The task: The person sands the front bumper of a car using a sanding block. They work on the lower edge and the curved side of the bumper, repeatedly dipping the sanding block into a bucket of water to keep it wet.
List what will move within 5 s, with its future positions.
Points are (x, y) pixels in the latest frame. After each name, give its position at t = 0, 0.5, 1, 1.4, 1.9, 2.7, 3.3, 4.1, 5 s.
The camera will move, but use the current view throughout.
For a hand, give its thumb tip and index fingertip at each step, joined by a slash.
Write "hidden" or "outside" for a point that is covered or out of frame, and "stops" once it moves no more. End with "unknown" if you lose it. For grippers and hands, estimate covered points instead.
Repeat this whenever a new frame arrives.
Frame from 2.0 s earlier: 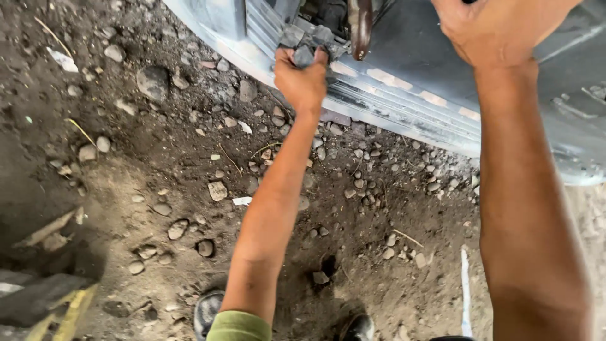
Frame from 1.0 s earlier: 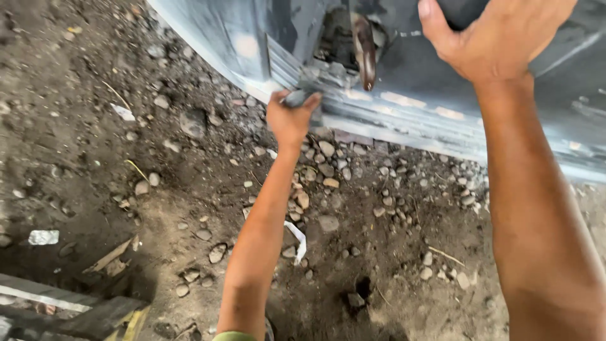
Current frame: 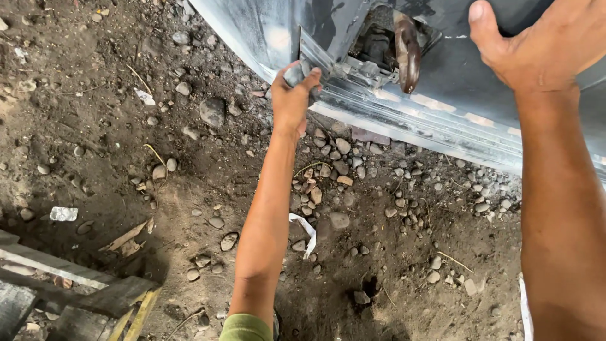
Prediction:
gray folded sandpaper sanding pad: (300, 75) (310, 83) (287, 57) (296, 62) (312, 124) (342, 95) (320, 86) (321, 72) (299, 51)
left hand: (316, 70)/(303, 64) (317, 73)/(311, 70) (308, 68)/(301, 62) (310, 69)/(301, 65) (314, 110)/(306, 101) (319, 102)/(322, 90) (304, 100)/(300, 94) (288, 99)/(289, 96) (285, 114)/(291, 102)
right hand: (498, 29)/outside (494, 31)/outside (494, 40)/outside (480, 39)/outside (312, 145)/(315, 104) (331, 99)/(333, 92) (336, 87)/(320, 67) (325, 74)/(309, 57) (299, 59)/(295, 44)

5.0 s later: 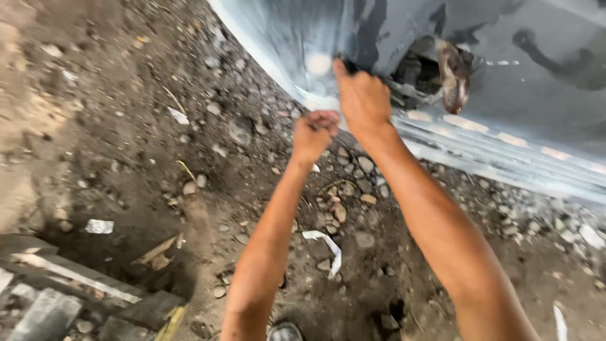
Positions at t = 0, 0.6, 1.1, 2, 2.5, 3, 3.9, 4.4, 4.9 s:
gray folded sandpaper sanding pad: (348, 67) (358, 79) (347, 67) (351, 60) (365, 78) (444, 199) hidden hidden (64, 278)
left hand: (326, 126)/(333, 115) (332, 120)/(332, 118) (329, 122)/(331, 119) (325, 119)/(326, 117) (326, 109)/(329, 89) (372, 117)/(360, 63) outside unknown
right hand: (348, 75)/(345, 60) (356, 91)/(346, 76) (345, 79)/(343, 69) (348, 72)/(344, 59) (361, 89)/(352, 73) (445, 205)/(436, 186) (199, 254)/(191, 232) outside (248, 217)/(238, 194)

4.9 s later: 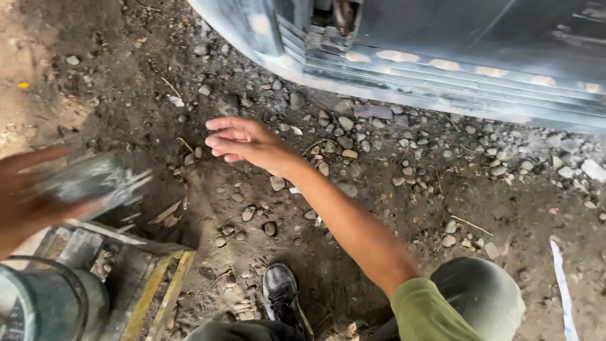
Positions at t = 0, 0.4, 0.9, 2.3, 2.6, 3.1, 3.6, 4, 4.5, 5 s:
gray folded sandpaper sanding pad: (93, 183) (333, 130) (373, 129) (422, 97) (416, 97) (394, 88) (423, 90) (413, 91) (396, 88) (425, 99)
left hand: (79, 217)/(79, 165) (336, 145)/(320, 118) (358, 126)/(356, 117) (326, 118)/(340, 70) (327, 118)/(343, 72) (320, 112)/(340, 66) (321, 112)/(337, 67) (326, 115)/(339, 67) (328, 122)/(342, 68) (325, 120)/(342, 69)
right hand: (213, 144)/(207, 132) (329, 126)/(335, 130) (371, 135)/(374, 110) (403, 118)/(414, 86) (403, 110)/(420, 86) (390, 100)/(404, 76) (407, 98)/(414, 77) (396, 101)/(410, 82) (395, 91)/(402, 75) (406, 107)/(423, 81)

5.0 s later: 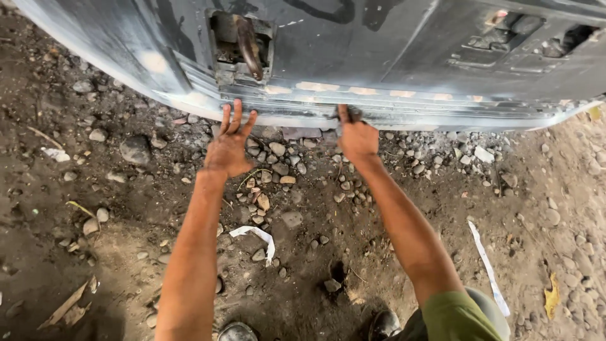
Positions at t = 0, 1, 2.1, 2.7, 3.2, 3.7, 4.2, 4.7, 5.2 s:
gray folded sandpaper sanding pad: (349, 114) (301, 114) (285, 99) (285, 107) (291, 110) (295, 109) (339, 122) (349, 109) (340, 112)
left hand: (252, 163)/(253, 107) (241, 158)/(251, 106) (238, 156)/(252, 108) (243, 162)/(255, 114) (239, 157)/(255, 113) (233, 158)/(256, 115) (240, 158)/(258, 111) (237, 155)/(259, 110) (237, 153)/(257, 111)
right hand: (334, 125)/(342, 97) (304, 140)/(303, 103) (286, 117)/(285, 82) (291, 123)/(285, 89) (281, 126)/(282, 91) (294, 125)/(294, 94) (329, 135)/(338, 104) (334, 120)/(345, 92) (337, 126)/(345, 94)

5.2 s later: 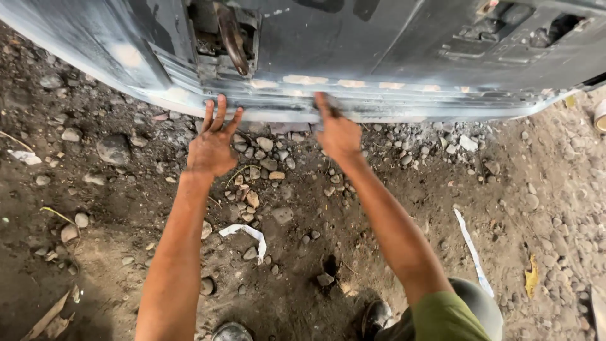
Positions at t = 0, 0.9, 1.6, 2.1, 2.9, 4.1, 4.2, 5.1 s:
gray folded sandpaper sanding pad: (327, 105) (320, 105) (345, 110) (318, 97) (324, 103) (305, 101) (290, 97) (298, 108)
left hand: (222, 149)/(241, 106) (224, 153)/(241, 106) (221, 154)/(240, 105) (226, 153)/(242, 106) (225, 153)/(236, 104) (210, 150)/(227, 104) (209, 150)/(226, 105) (214, 151)/(231, 105)
right hand: (324, 120)/(332, 87) (321, 126)/(331, 89) (339, 120)/(349, 88) (308, 115)/(315, 82) (321, 115)/(323, 81) (295, 114)/(315, 77) (283, 119)/(302, 81) (295, 121)/(305, 83)

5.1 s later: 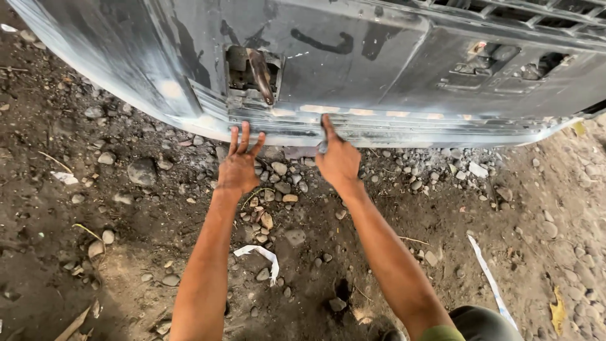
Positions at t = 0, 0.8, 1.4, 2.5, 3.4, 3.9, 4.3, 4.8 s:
gray folded sandpaper sanding pad: (325, 135) (320, 129) (385, 133) (368, 122) (367, 127) (395, 126) (388, 121) (372, 123)
right hand: (321, 147)/(332, 113) (320, 141)/(318, 111) (375, 141)/(386, 117) (365, 136)/(370, 104) (360, 135)/(370, 111) (393, 133)/(391, 112) (381, 135)/(392, 107) (368, 137)/(373, 108)

